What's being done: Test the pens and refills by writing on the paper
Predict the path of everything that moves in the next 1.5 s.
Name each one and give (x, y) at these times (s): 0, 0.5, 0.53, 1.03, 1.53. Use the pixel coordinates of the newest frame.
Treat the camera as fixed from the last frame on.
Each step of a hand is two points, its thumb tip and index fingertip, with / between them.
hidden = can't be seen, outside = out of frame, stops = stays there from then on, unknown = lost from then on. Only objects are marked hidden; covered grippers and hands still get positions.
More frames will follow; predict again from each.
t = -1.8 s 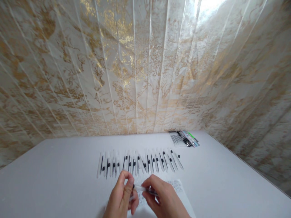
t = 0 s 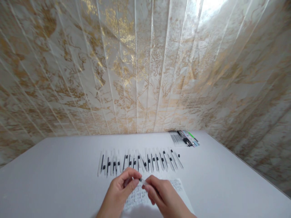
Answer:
left hand: (140, 177)/(140, 177) (139, 174)/(138, 186) (139, 174)/(137, 187) (138, 174)/(135, 185) (140, 176)/(136, 187)

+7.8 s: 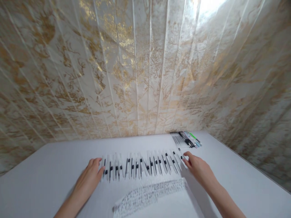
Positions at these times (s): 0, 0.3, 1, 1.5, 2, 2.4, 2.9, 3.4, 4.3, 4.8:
clear pen barrel: (100, 165) (99, 164) (98, 162) (97, 161) (132, 190) (139, 194) (137, 197) (170, 179) (142, 181) (141, 184)
black ink refill: hidden hidden hidden hidden (144, 186) (155, 168) hidden hidden hidden hidden
black pen end plug: (106, 172) (106, 172) (106, 172) (106, 172) (106, 172) (106, 172) (106, 172) (106, 172) (132, 176) (133, 179)
left hand: (102, 165)/(101, 161) (102, 165)/(101, 164) (88, 168)/(93, 171) (89, 167)/(94, 168) (141, 197)/(135, 197) (145, 208)/(137, 208) (145, 205)/(144, 198) (105, 172)/(103, 167) (132, 173)/(132, 182) (132, 178)/(133, 180)
right hand: (185, 159)/(184, 157) (177, 161)/(174, 159) (172, 166)/(169, 165) (162, 178)/(157, 176) (151, 163)/(150, 173) (165, 153)/(163, 162) (137, 188)/(138, 191) (169, 153)/(163, 156) (145, 185)/(144, 185) (143, 186)/(142, 190)

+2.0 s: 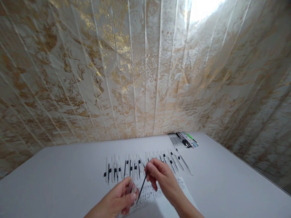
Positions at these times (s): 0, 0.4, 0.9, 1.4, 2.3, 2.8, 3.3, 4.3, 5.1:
clear pen barrel: (130, 188) (137, 192) (136, 194) (166, 176) (140, 180) (139, 183) (138, 183) (136, 190) (135, 190)
black ink refill: (143, 186) (153, 168) hidden hidden hidden hidden hidden hidden hidden
black pen end plug: (105, 174) (105, 174) (105, 174) (105, 174) (130, 176) (132, 178) (132, 177) hidden hidden
left hand: (139, 194)/(133, 196) (143, 205)/(136, 207) (143, 203)/(142, 197) (104, 173)/(102, 169) (130, 173)/(130, 182) (131, 178)/(131, 180) (132, 177)/(133, 175) (131, 179)/(131, 181) (131, 180)/(130, 184)
right hand: (148, 162)/(148, 172) (162, 152)/(160, 161) (135, 187)/(136, 189) (165, 152)/(160, 156) (143, 185)/(142, 185) (141, 185)/(140, 190) (139, 184)/(139, 196) (136, 188)/(135, 199) (134, 188)/(134, 198)

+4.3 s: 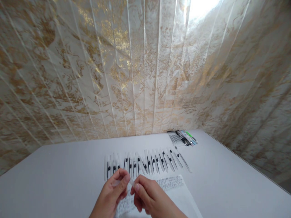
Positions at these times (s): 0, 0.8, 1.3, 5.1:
clear pen barrel: (134, 185) (133, 185) (131, 185) (161, 181)
right hand: (134, 183)/(133, 194) (132, 183)/(132, 193) (131, 182)/(131, 196) (158, 196)/(162, 201)

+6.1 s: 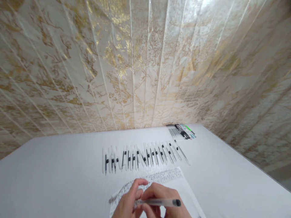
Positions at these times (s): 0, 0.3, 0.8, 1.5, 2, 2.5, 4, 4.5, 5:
clear pen barrel: (157, 202) (153, 199) (191, 155) stops
clear pen barrel: (103, 160) (103, 160) (103, 160) hidden hidden hidden (101, 164) (134, 177) (137, 180)
black ink refill: (106, 164) (106, 164) (106, 164) hidden hidden hidden (104, 157) (143, 175) (153, 164)
left hand: (150, 200)/(148, 187) (152, 207)/(152, 193) (132, 167)/(132, 154) (108, 157)/(106, 156) (108, 156)/(105, 155) (108, 153)/(106, 153) (97, 167)/(97, 171) (136, 176)/(135, 180) unknown
right hand: (145, 207)/(140, 209) (145, 209)/(143, 215) (183, 153)/(185, 160) (190, 154)/(189, 155) (177, 152)/(175, 150) (165, 155)/(163, 154) (163, 160)/(159, 161) (140, 161)/(140, 167) (155, 151)/(154, 161)

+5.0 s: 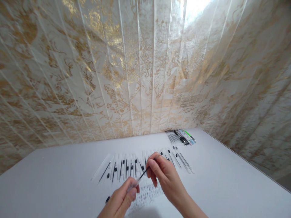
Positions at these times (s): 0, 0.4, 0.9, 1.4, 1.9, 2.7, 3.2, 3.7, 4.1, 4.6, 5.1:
clear pen barrel: (130, 190) (132, 192) (150, 168) (136, 195) (139, 184) (138, 182) (136, 185) (133, 185) (132, 189) (133, 188) (136, 186)
black pen end plug: (108, 199) (108, 199) (108, 199) (108, 199) (126, 186) (125, 185) (123, 188) (123, 185) (122, 191) hidden hidden
right hand: (149, 159)/(149, 170) (137, 175)/(140, 180) (147, 162)/(147, 166) (141, 196)/(133, 195) (145, 188)/(139, 184) (142, 186)/(138, 185) (138, 186)/(134, 188) (137, 184)/(134, 194) (135, 191)/(134, 195) (134, 190)/(137, 197) (137, 192)/(135, 186)

